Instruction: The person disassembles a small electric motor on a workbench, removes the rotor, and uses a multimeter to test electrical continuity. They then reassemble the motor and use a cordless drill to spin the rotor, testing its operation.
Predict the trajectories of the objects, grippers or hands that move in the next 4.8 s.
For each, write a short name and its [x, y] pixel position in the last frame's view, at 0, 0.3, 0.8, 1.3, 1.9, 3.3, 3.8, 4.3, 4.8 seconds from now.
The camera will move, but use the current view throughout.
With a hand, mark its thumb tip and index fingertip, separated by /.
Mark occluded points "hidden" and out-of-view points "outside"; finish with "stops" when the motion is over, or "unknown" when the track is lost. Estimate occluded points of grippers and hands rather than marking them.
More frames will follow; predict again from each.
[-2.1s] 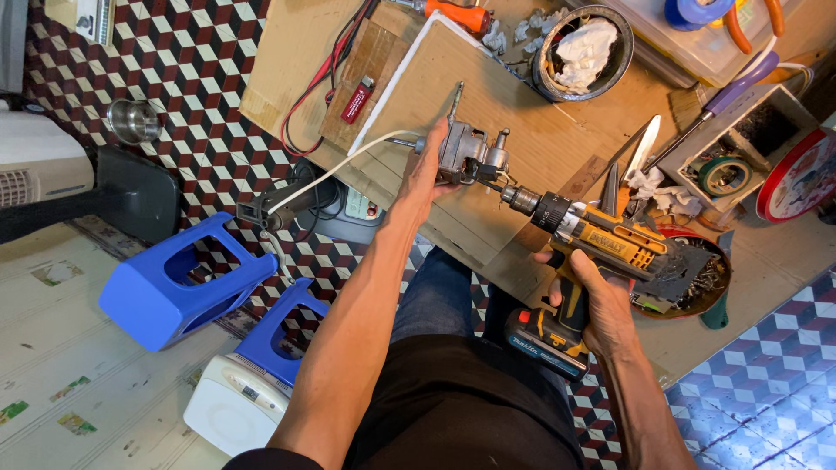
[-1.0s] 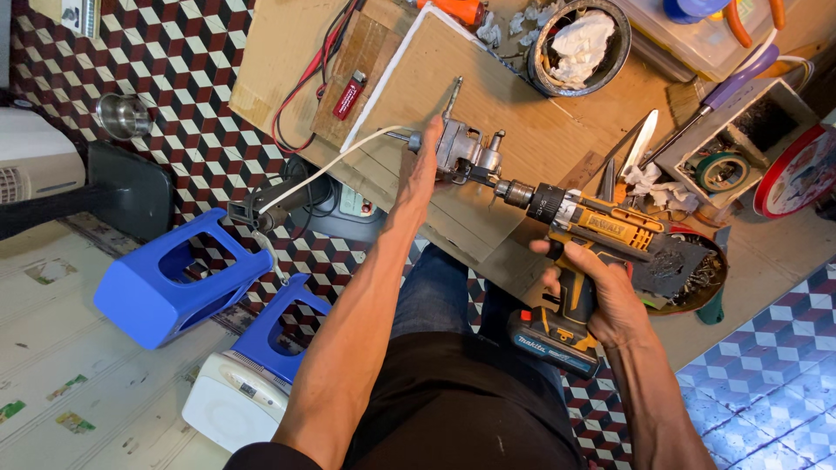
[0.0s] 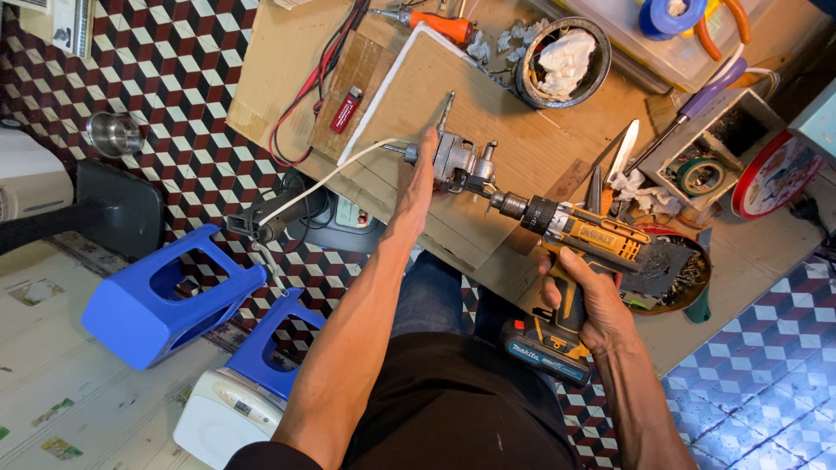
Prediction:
yellow and black cordless drill: [579, 248] [576, 250] [576, 254] [577, 255] [586, 263] [716, 283] [726, 273] stops
electric motor body with shaft and white cord: [448, 159] [447, 162] [445, 161] [444, 162] [448, 161] [464, 163] stops
round metal motor end housing: [477, 170] [474, 174] [473, 170] [472, 171] [476, 171] [493, 169] stops
left hand: [430, 133]/[423, 146] [434, 134]/[405, 154] [428, 137]/[407, 154] [428, 136]/[407, 154] [432, 136]/[414, 154] [452, 140]/[456, 151] [450, 147]/[455, 156] [448, 145]/[459, 162] [449, 145]/[446, 154]
right hand: [564, 252]/[551, 250] [565, 252]/[550, 253] [565, 253]/[548, 254] [566, 254]/[549, 259] [573, 269]/[555, 263] [696, 284]/[706, 289] [548, 248]/[540, 245] [479, 180]/[476, 192] [503, 184]/[496, 190]

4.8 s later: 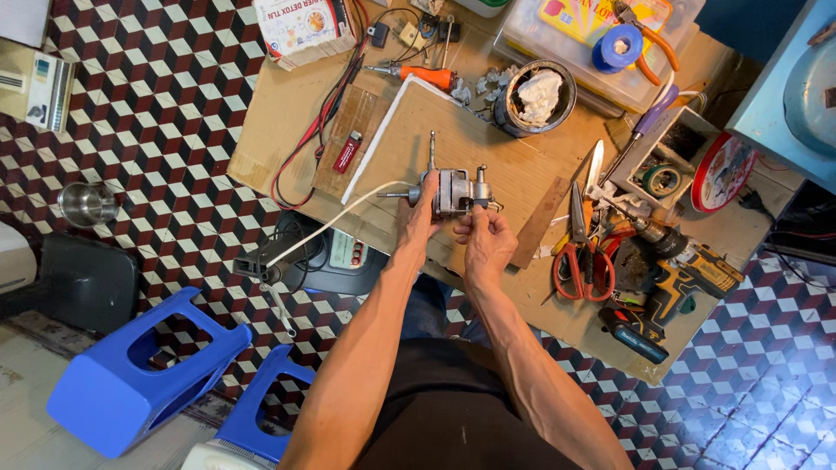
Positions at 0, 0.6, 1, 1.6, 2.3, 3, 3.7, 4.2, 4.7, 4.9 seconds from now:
electric motor body with shaft and white cord: [445, 192] [445, 195] [442, 191] [436, 199] [430, 202] stops
round metal motor end housing: [473, 193] [472, 198] [461, 195] [453, 205] [449, 208] [453, 210] [455, 214] [461, 216] [472, 219] [480, 226]
left hand: [430, 177]/[426, 187] [433, 182]/[423, 184] [447, 186]/[425, 184] [438, 199]/[426, 195] [436, 202]/[423, 195] [442, 201]/[422, 195] [439, 199]/[416, 192] [439, 200]/[409, 192] stops
right hand: [481, 208]/[475, 215] [480, 212]/[506, 174] [453, 231]/[464, 164] [442, 235]/[459, 175] [438, 239]/[455, 181] [438, 240]/[457, 184] [443, 244]/[463, 188] [449, 245]/[470, 191] [458, 250]/[481, 198] [466, 255]/[488, 203]

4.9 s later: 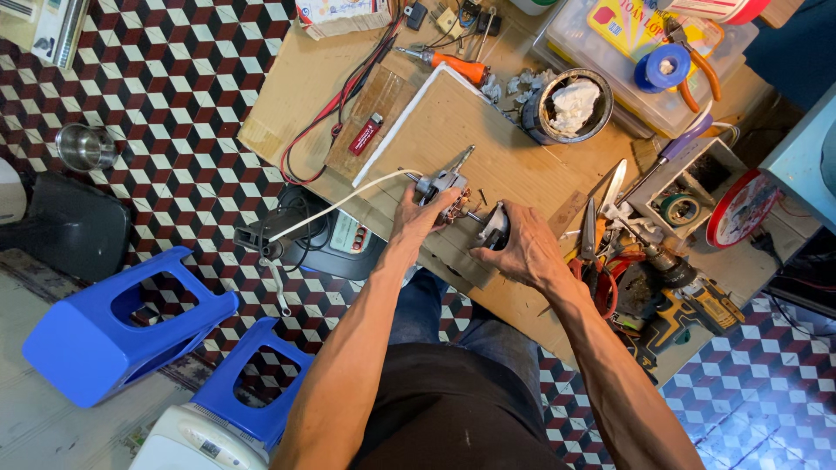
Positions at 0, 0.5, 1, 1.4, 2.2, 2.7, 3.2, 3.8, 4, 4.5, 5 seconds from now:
electric motor body with shaft and white cord: [444, 193] [441, 175] [452, 184] stops
round metal motor end housing: [494, 228] [550, 267] [698, 310] [746, 305] [714, 296] [678, 254] [692, 271] [692, 275] [696, 276] [704, 241] [711, 173]
left hand: [455, 195]/[422, 181] [461, 181]/[428, 171] [476, 204]/[432, 182] [578, 274]/[569, 248] [697, 301]/[698, 280] [639, 221]/[635, 226] [555, 182]/[544, 188] [548, 191]/[540, 195] [549, 182]/[542, 183] [661, 212]/[656, 227] [685, 155]/[675, 148]
right hand: [476, 257]/[505, 206] [524, 297]/[571, 239] [637, 338]/[758, 279] [690, 338]/[806, 271] [655, 326]/[769, 263] [640, 286]/[713, 223] [658, 294]/[730, 251] [656, 296]/[729, 254] [657, 299]/[736, 255] [656, 270]/[763, 217] [681, 209]/[773, 163]

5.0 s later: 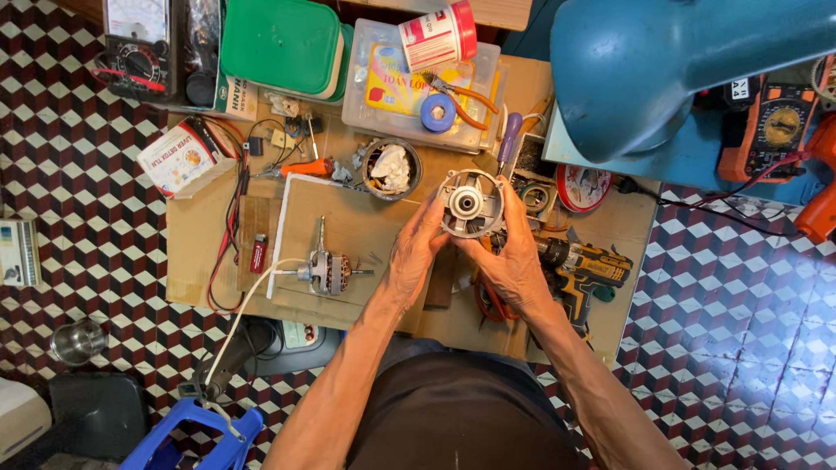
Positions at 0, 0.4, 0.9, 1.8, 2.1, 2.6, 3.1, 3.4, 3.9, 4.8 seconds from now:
round metal motor end housing: [469, 204] [471, 180] [470, 183] [443, 229] [445, 241] [452, 254] [445, 265] [445, 273] [421, 271] [495, 233]
left hand: [434, 205]/[447, 187] [436, 189]/[450, 182] [435, 192]/[448, 173] [399, 218]/[460, 227] [399, 229]/[461, 237] [407, 245]/[460, 252] [405, 259]/[465, 267] [409, 265]/[466, 269] [378, 255]/[446, 272] [389, 176]/[385, 166]
right hand: [460, 242]/[503, 178] [465, 218]/[504, 157] [465, 222]/[502, 161] [535, 236]/[529, 225] [484, 263]/[493, 251] [483, 259]/[488, 264] [468, 266]/[481, 273] [466, 282]/[472, 272] [448, 271]/[456, 265] [510, 253]/[520, 253]

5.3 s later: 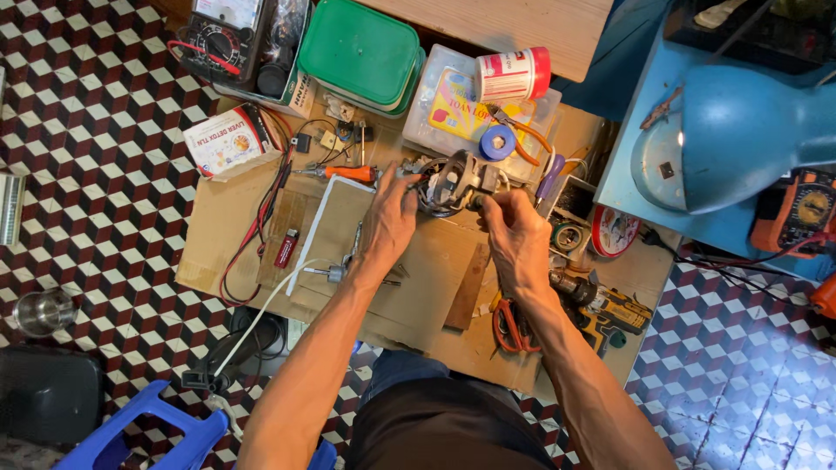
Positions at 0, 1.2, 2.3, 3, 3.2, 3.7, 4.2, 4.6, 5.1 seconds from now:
round metal motor end housing: [457, 183] [453, 182] [414, 265] [445, 276] [444, 278] [453, 256] stops
round tin can with white rag: [438, 193] [447, 188] [427, 256] [435, 265] [437, 272] [450, 264] stops
orange digital multimeter: [799, 211] [799, 211] [799, 211] [799, 211] [799, 211] [799, 211] [797, 165] [776, 201] [714, 346]
left hand: [415, 201]/[414, 177] [466, 218]/[444, 150] [447, 290]/[388, 239] [458, 293]/[418, 243] [461, 300]/[418, 243] [531, 316]/[525, 286] [554, 332]/[546, 276] [479, 310]/[474, 283] [748, 377]/[724, 355]
right hand: [485, 206]/[490, 210] [534, 327]/[538, 314] [481, 232]/[480, 229] [431, 119]/[427, 113] [458, 149]/[455, 142] [647, 308]/[629, 297] [744, 199]/outside [763, 231]/[814, 226] [688, 398]/[786, 374]

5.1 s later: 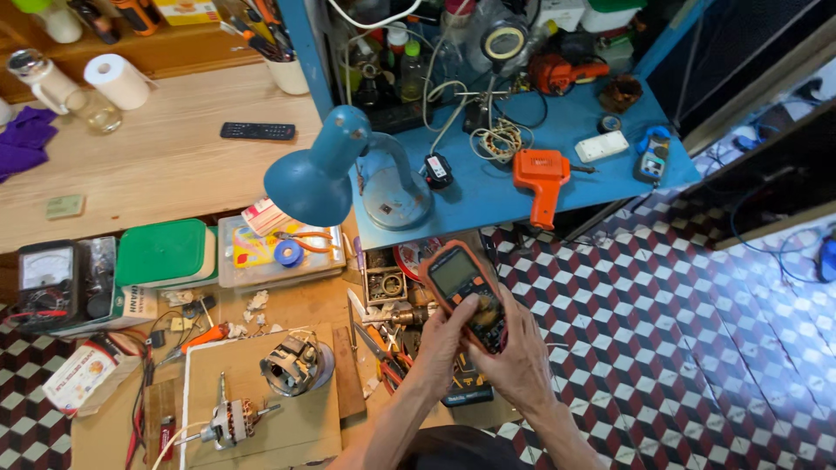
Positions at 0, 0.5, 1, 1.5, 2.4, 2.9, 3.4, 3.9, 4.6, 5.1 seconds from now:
orange digital multimeter: [469, 295] [320, 249] [336, 331] [333, 367] [309, 389] [313, 376] [326, 376] [342, 349] [463, 208] [478, 181]
red and black test leads: hidden [550, 334] [590, 392] [375, 428] [351, 436] [356, 413] [354, 430] [381, 388] [452, 418] [468, 394]
left hand: [476, 302]/[480, 296] [300, 286]/[333, 235] [327, 341]/[343, 320] [270, 375]/[324, 331] [246, 420]/[302, 367] [270, 420]/[308, 364] [268, 402]/[321, 352] [302, 350]/[342, 326] [448, 193]/[460, 209] [463, 162]/[474, 180]
right hand: [471, 346]/[510, 282] [586, 320]/[583, 312] [635, 315]/[593, 312] [345, 402]/[343, 379] [311, 421]/[322, 405] [324, 398]/[340, 390] [330, 405]/[336, 390] [383, 352]/[379, 354] [470, 428]/[458, 430] [472, 427]/[459, 425]

